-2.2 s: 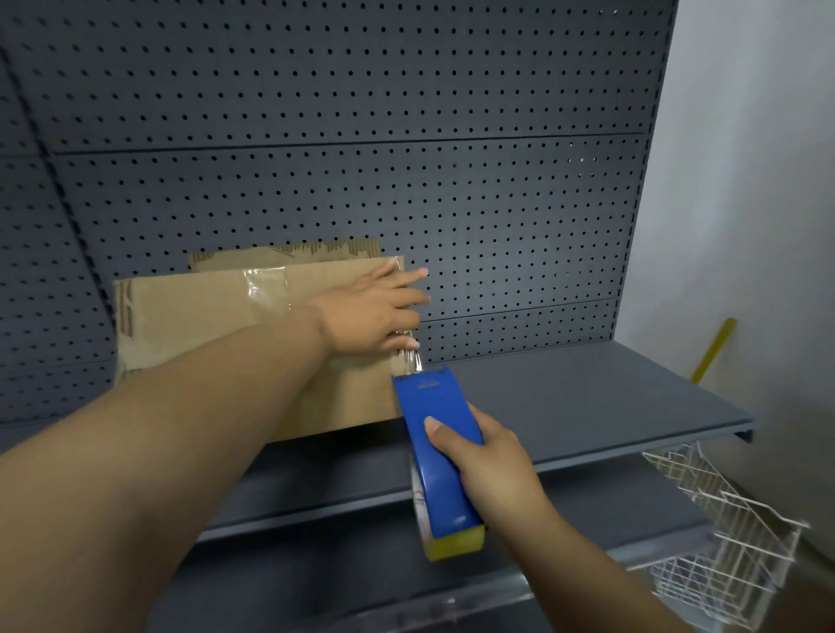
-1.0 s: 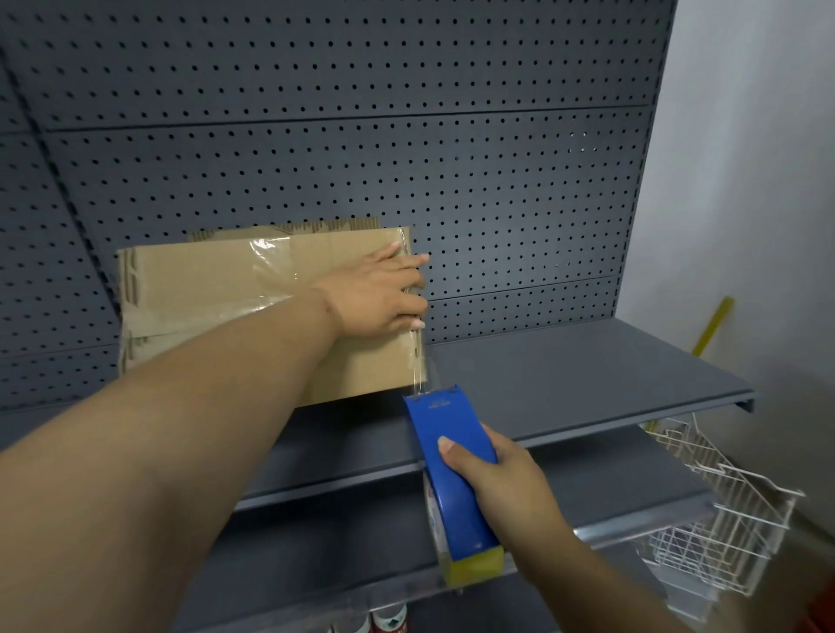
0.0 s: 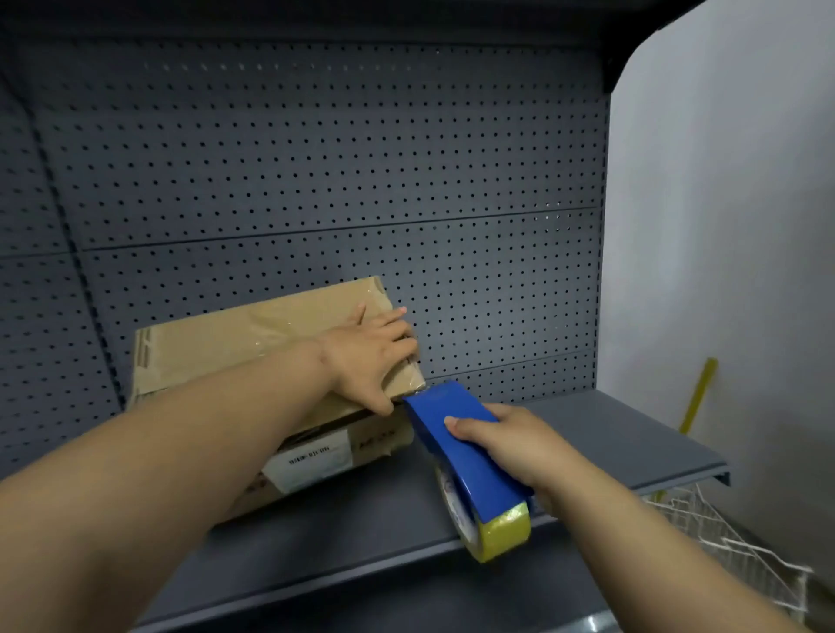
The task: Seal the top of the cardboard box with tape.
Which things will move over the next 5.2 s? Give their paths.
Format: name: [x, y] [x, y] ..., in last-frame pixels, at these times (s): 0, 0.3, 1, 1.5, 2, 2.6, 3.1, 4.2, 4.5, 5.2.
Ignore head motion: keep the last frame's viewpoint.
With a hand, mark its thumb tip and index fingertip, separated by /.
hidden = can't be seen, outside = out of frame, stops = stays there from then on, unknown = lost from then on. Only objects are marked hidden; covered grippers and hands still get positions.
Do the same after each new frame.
brown cardboard box: [280, 392] [283, 396] [267, 432] [269, 440] [271, 436] [259, 428] [264, 436] [244, 483] [255, 477] [255, 477]
blue tape dispenser with tape roll: [470, 467] [467, 426] [449, 435] [442, 443] [485, 430] [479, 350] [464, 339] [227, 394] [79, 427] outside
left hand: [392, 408]/[413, 352] [391, 366]/[428, 325] [377, 393]/[396, 358] [382, 369]/[395, 361] [389, 378]/[411, 365] [420, 407]/[411, 406] [438, 430]/[434, 418] [194, 479]/[185, 429] [58, 332]/[108, 352] outside
right hand: [444, 418]/[447, 427] [445, 379]/[445, 389] [402, 406]/[425, 355] [404, 406]/[423, 368] [448, 406]/[470, 359] [452, 321]/[476, 279] [440, 309]/[463, 258] [187, 376]/[255, 295] [18, 431]/[133, 319] outside

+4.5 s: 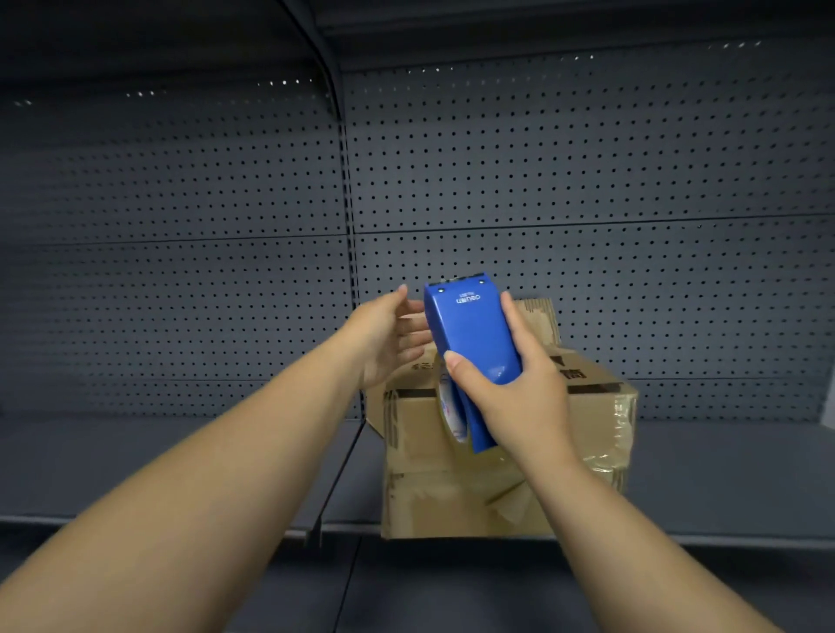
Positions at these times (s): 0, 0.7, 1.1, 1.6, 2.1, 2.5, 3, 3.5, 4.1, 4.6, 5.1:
brown cardboard box: [502, 437] [502, 437] [502, 437] [502, 437] [502, 437] [502, 437] [502, 437] [521, 409] [504, 382] [502, 374] [512, 375]
blue tape dispenser with tape roll: [474, 359] [385, 432] [397, 498] [378, 488] [371, 477] [376, 481] [383, 471] [449, 400] [405, 424] [386, 410] [381, 410]
left hand: [411, 291]/[435, 310] [387, 336]/[398, 334] [410, 371]/[411, 370] [398, 372]/[401, 369] [397, 380]/[401, 374] [398, 389]/[402, 391] [386, 405]/[404, 383] [406, 345]/[407, 353] [434, 311]/[398, 318] [423, 299]/[394, 315] [407, 308]/[429, 315]
right hand: [448, 354]/[504, 285] [335, 450]/[422, 348] [337, 517]/[441, 415] [333, 490]/[426, 432] [333, 483]/[414, 431] [337, 485]/[421, 429] [343, 476]/[422, 410] [433, 372]/[478, 330] [391, 388]/[443, 351] [371, 363]/[421, 340] [367, 360]/[411, 336]

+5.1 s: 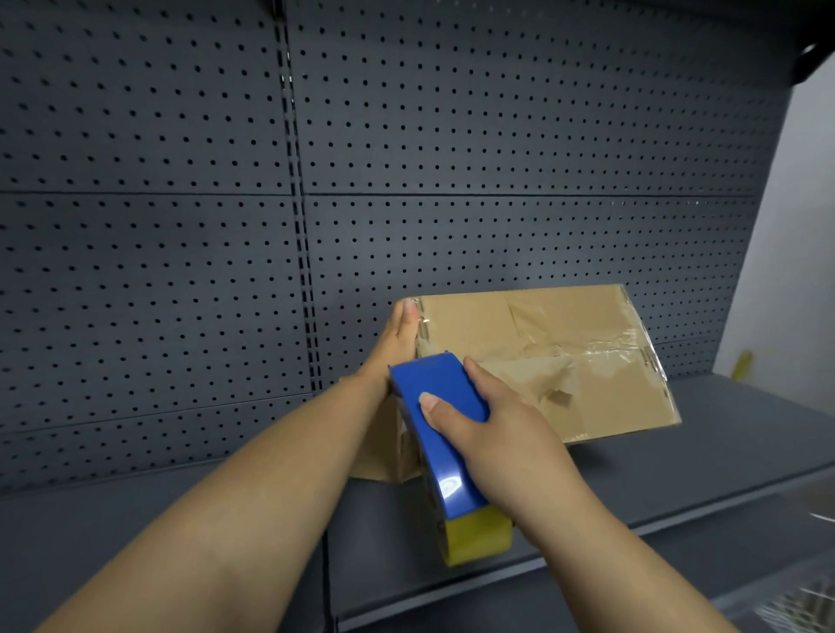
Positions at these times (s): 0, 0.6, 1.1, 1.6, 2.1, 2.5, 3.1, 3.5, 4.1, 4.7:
brown cardboard box: [524, 368] [526, 370] [538, 377] [543, 368] [543, 368] [546, 368] [557, 368] [554, 369] [557, 368] [562, 371]
blue tape dispenser with tape roll: [451, 454] [455, 458] [448, 475] [464, 478] [474, 504] [504, 482] [522, 461] [524, 466] [516, 487] [522, 511]
left hand: [410, 297]/[427, 305] [419, 299]/[423, 283] [446, 318]/[432, 280] [451, 306]/[440, 275] [451, 307]/[447, 278] [491, 308]/[447, 276] [477, 300]/[452, 277] [464, 294]/[445, 279] [476, 314]/[456, 287] [483, 318]/[453, 291]
right hand: [426, 385]/[461, 339] [430, 393]/[466, 344] [418, 427]/[469, 362] [441, 432]/[493, 369] [454, 450]/[500, 388] [473, 425]/[513, 365] [500, 412]/[536, 357] [498, 415]/[530, 356] [496, 436]/[535, 380] [502, 465]/[548, 402]

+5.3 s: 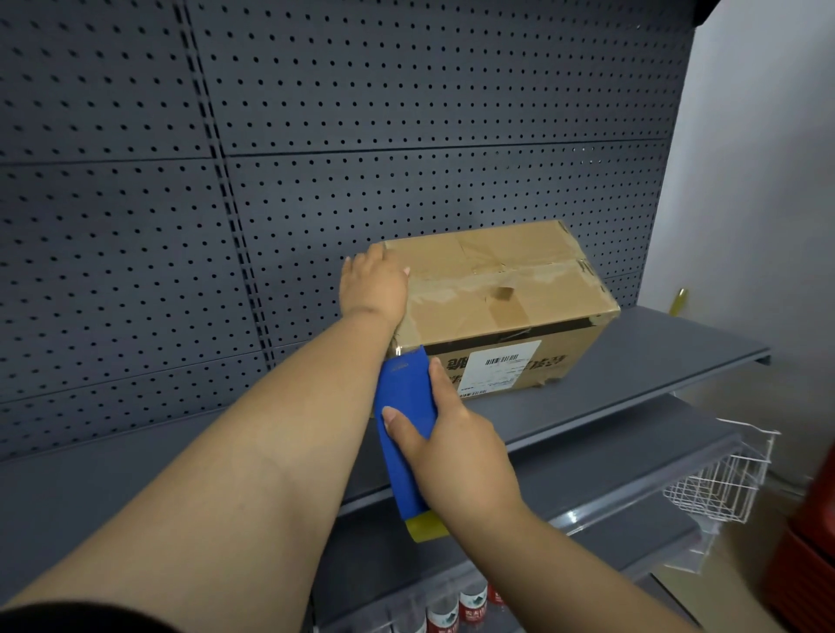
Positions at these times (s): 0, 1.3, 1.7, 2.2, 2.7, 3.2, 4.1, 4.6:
blue tape dispenser with tape roll: [410, 440] [422, 446] [415, 442] [433, 433] [446, 431] [435, 438] [456, 436] [515, 417]
left hand: [401, 263]/[386, 259] [458, 293]/[383, 249] [458, 294]/[382, 250] [460, 299]/[387, 250] [461, 298]/[389, 250] [463, 299]/[390, 252] [469, 302]/[394, 254] [467, 295]/[398, 251]
right hand: [389, 401]/[435, 344] [387, 430]/[442, 355] [383, 414]/[428, 361] [404, 414]/[447, 351] [408, 408]/[455, 345] [404, 417]/[445, 349] [418, 407]/[451, 367] [477, 384]/[503, 344]

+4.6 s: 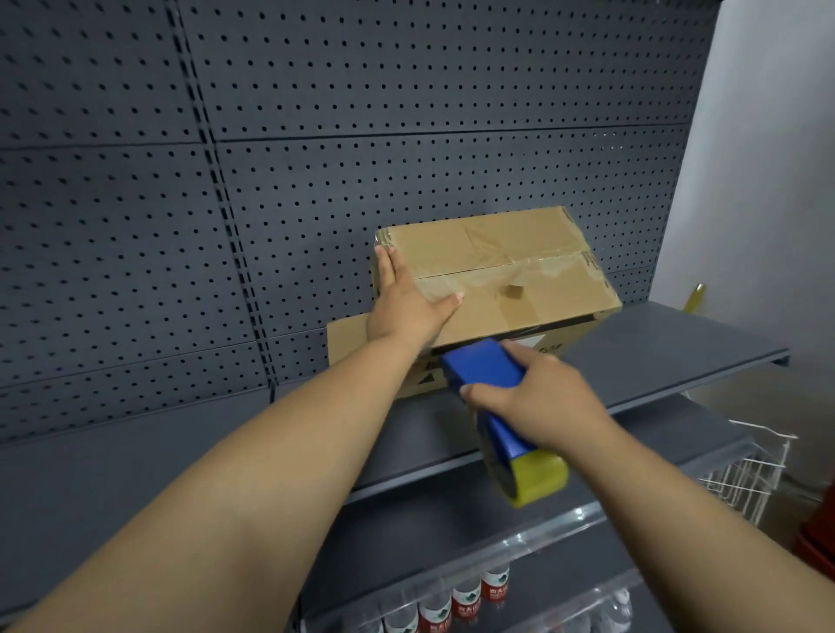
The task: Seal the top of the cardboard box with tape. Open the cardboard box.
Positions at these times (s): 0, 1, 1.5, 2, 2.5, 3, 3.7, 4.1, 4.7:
brown cardboard box: [489, 294] [496, 295] [507, 306] [531, 318] [538, 339] [518, 334] [526, 327] [532, 331] [519, 331]
blue tape dispenser with tape roll: [502, 418] [552, 344] [592, 352] [630, 361] [679, 258] [691, 214] [624, 313] [622, 327] [662, 321]
left hand: [460, 288]/[389, 241] [449, 377]/[446, 298] [480, 394]/[446, 328] [518, 393]/[501, 295] [587, 298]/[559, 248] [656, 281]/[618, 274] [617, 258]/[593, 258] [585, 258]/[558, 267] [438, 270]/[413, 285]
right hand: [461, 383]/[493, 341] [519, 321]/[546, 270] [564, 347]/[576, 274] [601, 391]/[621, 297] [643, 274]/[685, 194] [673, 202]/[681, 157] [611, 318]/[602, 286] [608, 314]/[604, 292] [578, 239]/[570, 264]

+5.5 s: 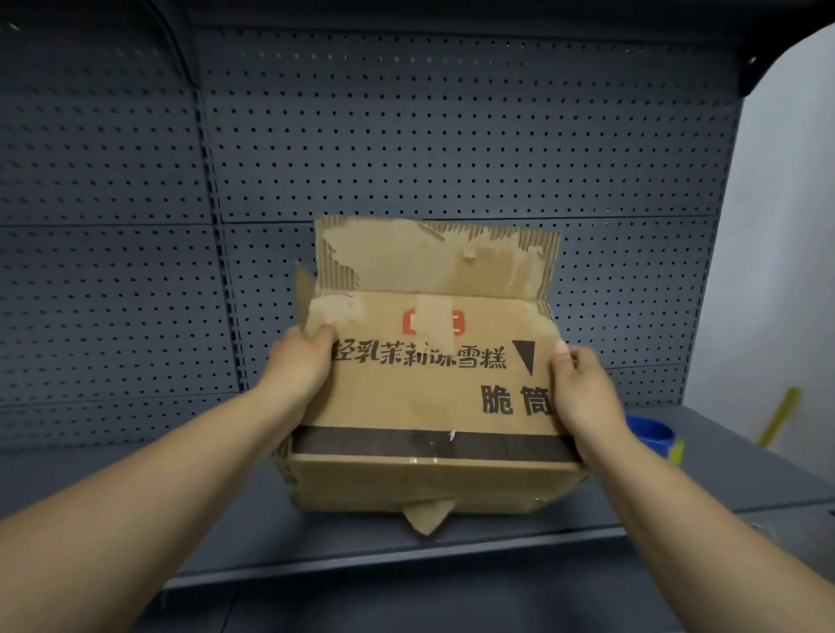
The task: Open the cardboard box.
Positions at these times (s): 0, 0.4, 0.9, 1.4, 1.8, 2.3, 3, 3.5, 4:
brown cardboard box: [431, 392] [401, 411] [402, 436] [405, 434] [405, 429] [401, 426] [409, 409] stops
left hand: [327, 316]/[315, 330] [304, 395]/[266, 375] [247, 409]/[285, 403] [215, 317]/[276, 331] [247, 324]/[290, 335] [207, 287]/[254, 302] [338, 248]/[313, 260] [330, 298]/[299, 305] [322, 298]/[297, 299]
right hand: [561, 337]/[551, 351] [540, 382]/[525, 371] [555, 368]/[525, 401] [475, 352]/[503, 342] [541, 332]/[531, 350] [531, 272]/[548, 299] [423, 265]/[442, 271] [447, 294]/[460, 304] [473, 304]/[494, 292]

